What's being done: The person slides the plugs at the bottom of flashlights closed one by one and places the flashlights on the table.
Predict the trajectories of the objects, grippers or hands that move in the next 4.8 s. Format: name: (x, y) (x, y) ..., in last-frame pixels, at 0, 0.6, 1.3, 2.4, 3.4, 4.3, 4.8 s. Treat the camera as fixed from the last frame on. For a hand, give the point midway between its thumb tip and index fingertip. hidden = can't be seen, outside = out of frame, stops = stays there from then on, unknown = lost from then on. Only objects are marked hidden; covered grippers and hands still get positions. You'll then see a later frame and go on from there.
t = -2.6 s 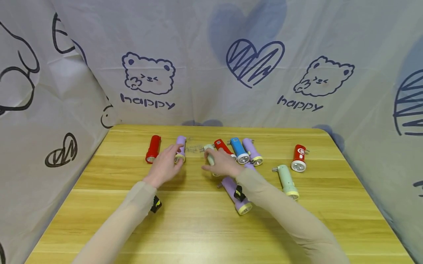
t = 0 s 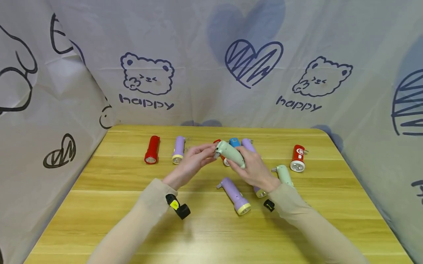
mint green flashlight: (231, 154) (230, 157) (229, 160) (227, 162) (228, 164) stops
right hand: (227, 155) (227, 157) (226, 159) (223, 162) (225, 164) (224, 167) (223, 170)

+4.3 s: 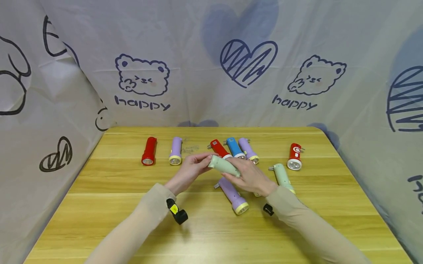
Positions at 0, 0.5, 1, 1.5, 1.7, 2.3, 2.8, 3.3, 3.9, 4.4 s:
mint green flashlight: (225, 166) (225, 166) (223, 170) (221, 173) (220, 171) (216, 167) (214, 158) (208, 150) (200, 143) (198, 146)
left hand: (213, 155) (213, 154) (211, 152) (210, 154) (208, 153) (199, 152) (196, 160) (191, 166) (187, 169) (187, 177)
right hand: (221, 166) (219, 169) (219, 173) (218, 176) (218, 175) (214, 170) (210, 160) (204, 152) (196, 146) (195, 150)

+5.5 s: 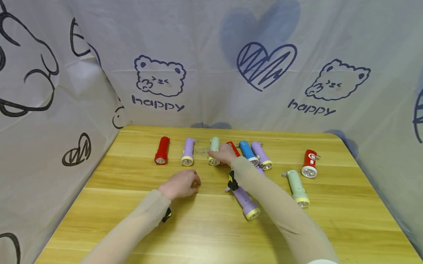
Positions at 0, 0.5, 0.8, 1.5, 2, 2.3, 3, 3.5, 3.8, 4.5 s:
red flashlight with white rim and QR sticker: (234, 150) (234, 150) (234, 150) (234, 150) (234, 150) (234, 150) (238, 156) (241, 156) (245, 157) (256, 162)
blue flashlight: (249, 153) (249, 153) (249, 153) (249, 153) (245, 148) (244, 145) (249, 147) (260, 148) (263, 149) (272, 154)
purple flashlight with yellow rim: (262, 155) (262, 155) (262, 155) (262, 155) (262, 155) (265, 152) (264, 149) (277, 153) (282, 155) (293, 158)
purple flashlight with yellow rim: (260, 172) (260, 172) (260, 172) (260, 172) (260, 172) (260, 172) (272, 188) (275, 188) (275, 190) (279, 193)
mint green flashlight: (298, 188) (298, 188) (298, 188) (298, 188) (298, 188) (298, 188) (299, 177) (299, 194) (299, 204) (304, 202)
right hand: (212, 153) (213, 154) (215, 153) (213, 155) (232, 143) (233, 151) (236, 155) (245, 155) (249, 156) (260, 159)

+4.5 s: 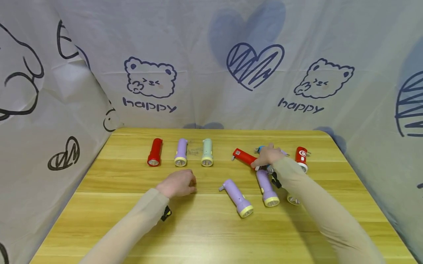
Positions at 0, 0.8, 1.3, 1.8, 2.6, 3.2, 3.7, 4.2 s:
red flashlight with white rim and QR sticker: (247, 159) (245, 158) (244, 160) (241, 158) (238, 162) (239, 163) stops
mint green flashlight: (293, 197) (297, 181) stops
left hand: (195, 187) (201, 182) (205, 181) (210, 174) (214, 154) (220, 150) (225, 156) (226, 156)
right hand: (252, 158) (238, 156) (239, 162) (235, 157) (230, 157) (234, 167) stops

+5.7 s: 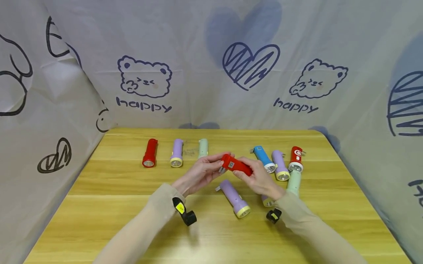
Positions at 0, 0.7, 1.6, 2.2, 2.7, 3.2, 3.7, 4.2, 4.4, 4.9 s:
red flashlight with white rim and QR sticker: (237, 166) (236, 166) (229, 170) (229, 168) (228, 171) (227, 172) (227, 176) (227, 178) (226, 177) (227, 173)
left hand: (224, 155) (224, 156) (218, 158) (217, 157) (216, 158) (215, 157) (215, 157) (216, 157) (214, 156) (212, 154)
right hand: (230, 166) (228, 167) (221, 171) (223, 171) (223, 172) (223, 175) (224, 177) (224, 179) (224, 177) (226, 174)

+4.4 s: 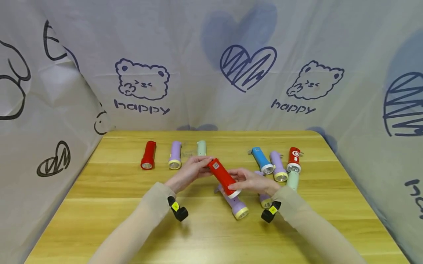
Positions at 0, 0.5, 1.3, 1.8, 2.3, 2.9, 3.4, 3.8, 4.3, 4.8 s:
red flashlight with white rim and QR sticker: (224, 178) (225, 175) (229, 152) (225, 146) (223, 152) stops
left hand: (212, 158) (210, 156) (206, 168) (205, 175) (204, 180) stops
right hand: (222, 178) (224, 175) (225, 153) (221, 147) (219, 152) (219, 155) (220, 154) stops

